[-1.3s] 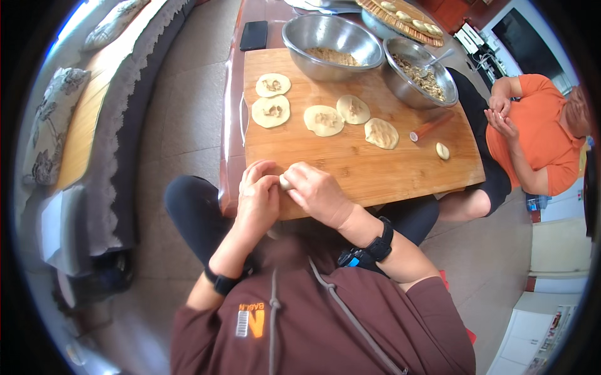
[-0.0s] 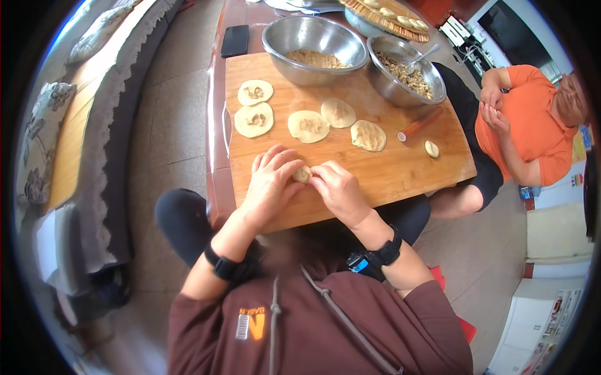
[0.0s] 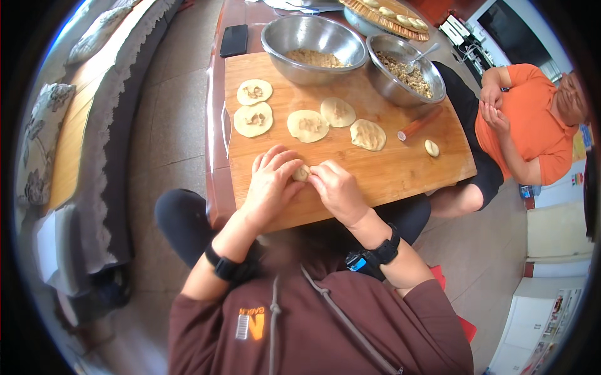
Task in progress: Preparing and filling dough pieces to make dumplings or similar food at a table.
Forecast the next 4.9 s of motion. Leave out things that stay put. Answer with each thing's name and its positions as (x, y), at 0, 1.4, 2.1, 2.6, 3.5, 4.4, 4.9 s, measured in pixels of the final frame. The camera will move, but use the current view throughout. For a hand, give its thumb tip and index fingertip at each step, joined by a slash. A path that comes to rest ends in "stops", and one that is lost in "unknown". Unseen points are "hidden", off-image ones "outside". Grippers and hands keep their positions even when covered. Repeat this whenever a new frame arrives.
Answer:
small round dough piece: (300, 173) (301, 172) (306, 166) (306, 167) (441, 144) stops
flat dough round spread with paste: (367, 135) (367, 135) (367, 135) (367, 135) (367, 135) (365, 135) (371, 152)
left hand: (298, 185)/(298, 159) (276, 158)/(277, 142) (304, 163)/(305, 151) (305, 172)/(305, 154) (307, 163)/(307, 152) (326, 156)/(326, 153) (350, 145)/(362, 153)
right hand: (311, 177)/(312, 169) (339, 124)/(340, 114) (313, 175)/(316, 158) (319, 167)/(321, 160) (387, 131)/(383, 122) (372, 125)/(377, 126) (386, 147)/(378, 149)

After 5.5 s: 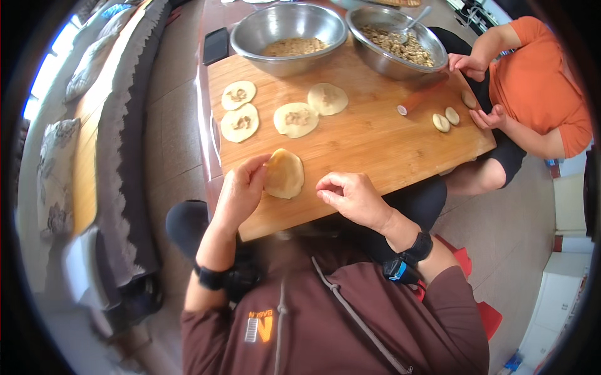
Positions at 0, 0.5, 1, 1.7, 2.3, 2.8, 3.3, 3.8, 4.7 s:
left hand: (265, 165)/(269, 156) (188, 150)/(187, 139) (173, 133)/(174, 127) (176, 131)/(178, 126) (168, 131)/(171, 127) (169, 133)/(172, 128) (169, 129)/(172, 124) stops
right hand: (323, 191)/(321, 188) (335, 67)/(335, 66) (337, 41)/(336, 42) (336, 57)/(338, 55) (309, 79)/(307, 78) (278, 159)/(274, 153) (283, 164)/(267, 156) (296, 159)/(278, 154) (310, 170)/(288, 163)

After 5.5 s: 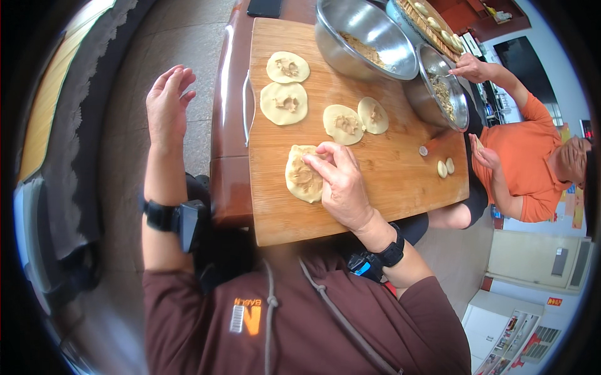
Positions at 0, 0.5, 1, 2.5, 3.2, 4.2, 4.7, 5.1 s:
right hand: (327, 171)/(309, 156) (325, 172)/(309, 156) (328, 178)/(308, 163) (331, 193)/(314, 177) (321, 190)/(302, 177) (341, 179)/(324, 165) (356, 158)/(346, 143) (396, 39)/(394, 36)

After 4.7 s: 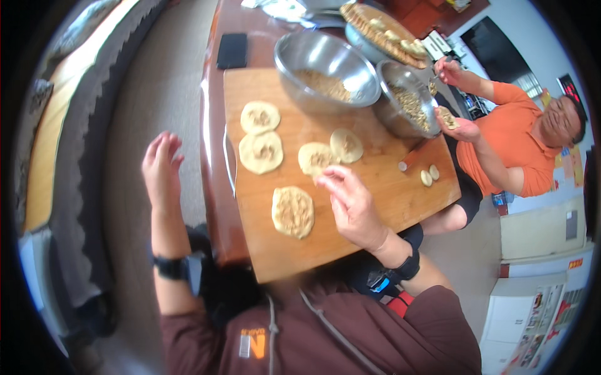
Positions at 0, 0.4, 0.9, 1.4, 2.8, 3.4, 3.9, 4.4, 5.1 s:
right hand: (335, 190)/(323, 178) (356, 66)/(354, 63) (320, 148)/(304, 139) (336, 169)/(321, 154) (350, 173)/(343, 160) (341, 160)/(342, 159) (388, 83)/(389, 80) (363, 157)/(359, 149) (321, 193)/(328, 163)

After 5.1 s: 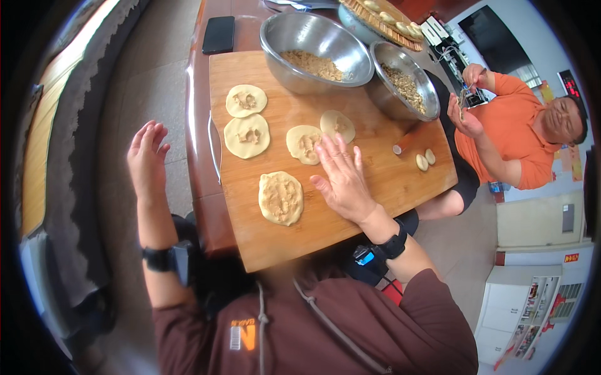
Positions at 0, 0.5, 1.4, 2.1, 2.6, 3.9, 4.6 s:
right hand: (310, 177)/(318, 145) (305, 158)/(307, 134) (310, 145)/(312, 128) (299, 157)/(300, 138) (310, 162)/(308, 143) (311, 151)/(320, 128) (299, 149)/(308, 126)

